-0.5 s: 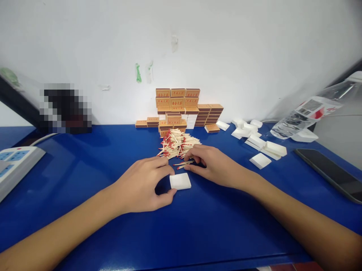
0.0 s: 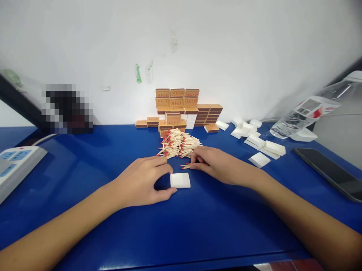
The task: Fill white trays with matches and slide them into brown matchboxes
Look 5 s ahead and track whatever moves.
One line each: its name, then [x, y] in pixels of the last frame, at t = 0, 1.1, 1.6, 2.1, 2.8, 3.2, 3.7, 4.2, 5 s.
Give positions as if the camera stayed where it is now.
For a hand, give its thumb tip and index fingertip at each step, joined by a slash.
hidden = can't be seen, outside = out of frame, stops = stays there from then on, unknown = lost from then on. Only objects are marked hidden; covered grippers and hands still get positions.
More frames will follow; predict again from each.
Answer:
small bunch of red-tipped matches: [186, 166] [181, 177] [179, 179] [180, 182] [180, 181] [180, 181] [180, 181] hidden hidden
red-tipped match: hidden [182, 164] [182, 164] [182, 164] [184, 163] [179, 172] [179, 172] hidden hidden
small bunch of red-tipped matches: hidden hidden hidden hidden hidden hidden [186, 153] [178, 174] [179, 174]
right hand: [188, 165]/[195, 167] [185, 175]/[186, 174] [188, 177]/[192, 181] [182, 179]/[185, 182] [191, 162]/[194, 165] [188, 164]/[186, 165] [190, 153]/[192, 155] [184, 174]/[182, 173] [188, 171]/[185, 171]

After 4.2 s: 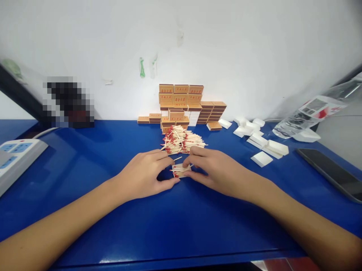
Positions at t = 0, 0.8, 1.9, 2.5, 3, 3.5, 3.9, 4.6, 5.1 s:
white matchbox tray: [182, 171] [183, 171] [184, 173] [186, 182] [183, 172] [184, 175] [183, 174] [182, 172] [184, 174]
small bunch of red-tipped matches: hidden hidden hidden hidden hidden [192, 151] [192, 154] [190, 163] [185, 173]
left hand: [178, 177]/[171, 170] [178, 178]/[173, 170] [181, 182]/[174, 174] [181, 189]/[175, 181] [177, 181]/[171, 174] [178, 183]/[175, 175] [178, 182]/[174, 173] [177, 179]/[173, 171] [178, 182]/[174, 174]
right hand: [187, 170]/[186, 169] [192, 167]/[189, 168] [192, 173]/[192, 176] [183, 158]/[185, 161] [191, 157]/[191, 161] [192, 153]/[196, 154] [197, 154]/[201, 157] [196, 165]/[205, 168] [188, 167]/[182, 163]

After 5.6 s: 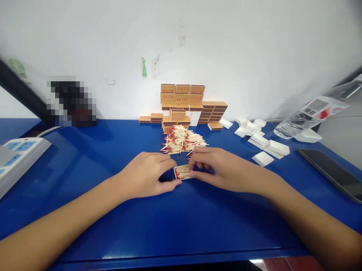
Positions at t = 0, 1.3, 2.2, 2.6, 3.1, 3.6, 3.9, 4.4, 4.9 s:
small bunch of red-tipped matches: hidden hidden [193, 155] [192, 159] [184, 172] hidden hidden hidden hidden
right hand: [194, 174]/[193, 174] [186, 174]/[189, 176] [199, 157]/[201, 158] [198, 158]/[204, 162] [191, 170]/[194, 173] [192, 173]/[192, 173] [192, 172]/[195, 175] [200, 171]/[204, 172] [194, 169]/[197, 172]

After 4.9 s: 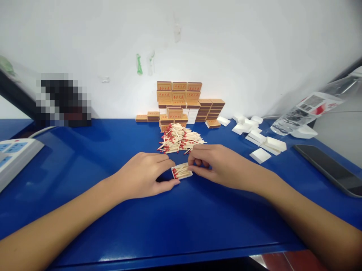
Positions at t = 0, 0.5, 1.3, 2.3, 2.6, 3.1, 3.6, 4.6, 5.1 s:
small bunch of red-tipped matches: hidden hidden hidden [195, 149] [193, 150] [196, 153] [192, 157] [195, 159] [193, 158]
right hand: [192, 167]/[194, 170] [187, 171]/[184, 170] [184, 172]/[185, 173] [203, 149]/[199, 149] [202, 151]/[201, 153] [203, 153]/[199, 153] [195, 158]/[199, 159] [201, 161]/[207, 162] [199, 158]/[203, 159]

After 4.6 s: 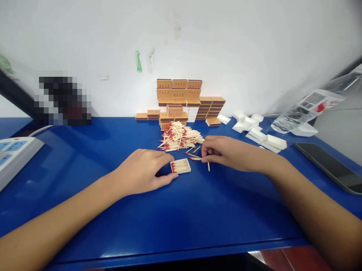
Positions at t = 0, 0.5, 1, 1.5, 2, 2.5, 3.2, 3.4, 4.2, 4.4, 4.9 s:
small bunch of red-tipped matches: [195, 158] [193, 157] [191, 159] [187, 159] [182, 168] hidden hidden hidden hidden hidden hidden
right hand: [201, 159]/[207, 161] [199, 157]/[202, 158] [192, 159]/[198, 162] [188, 160]/[193, 163] [192, 160]/[191, 161] [191, 158]/[192, 160] [191, 161]/[194, 163] [194, 161]/[194, 164] [193, 157]/[195, 160] [209, 155]/[211, 156] [211, 165]/[215, 167]

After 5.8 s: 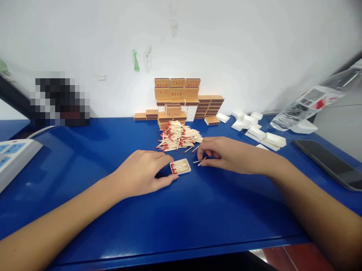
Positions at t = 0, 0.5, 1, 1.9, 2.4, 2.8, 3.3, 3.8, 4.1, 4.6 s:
pair of red-tipped matches: [200, 162] [192, 156] [183, 165] hidden hidden hidden hidden hidden hidden hidden
pair of red-tipped matches: [192, 149] [192, 149] [192, 149] [192, 149] [191, 150] [188, 152] [188, 150] [182, 166] hidden hidden
left hand: [174, 174]/[173, 165] [186, 193]/[174, 179] [182, 187]/[183, 183] [184, 181]/[174, 166] [181, 177]/[177, 166] [175, 174]/[175, 166] stops
right hand: [201, 162]/[201, 162] [194, 157]/[200, 160] [184, 166]/[191, 171] [188, 168]/[208, 181] [198, 149]/[199, 153] [193, 151]/[190, 151] [195, 150]/[198, 155] [190, 162]/[190, 165] stops

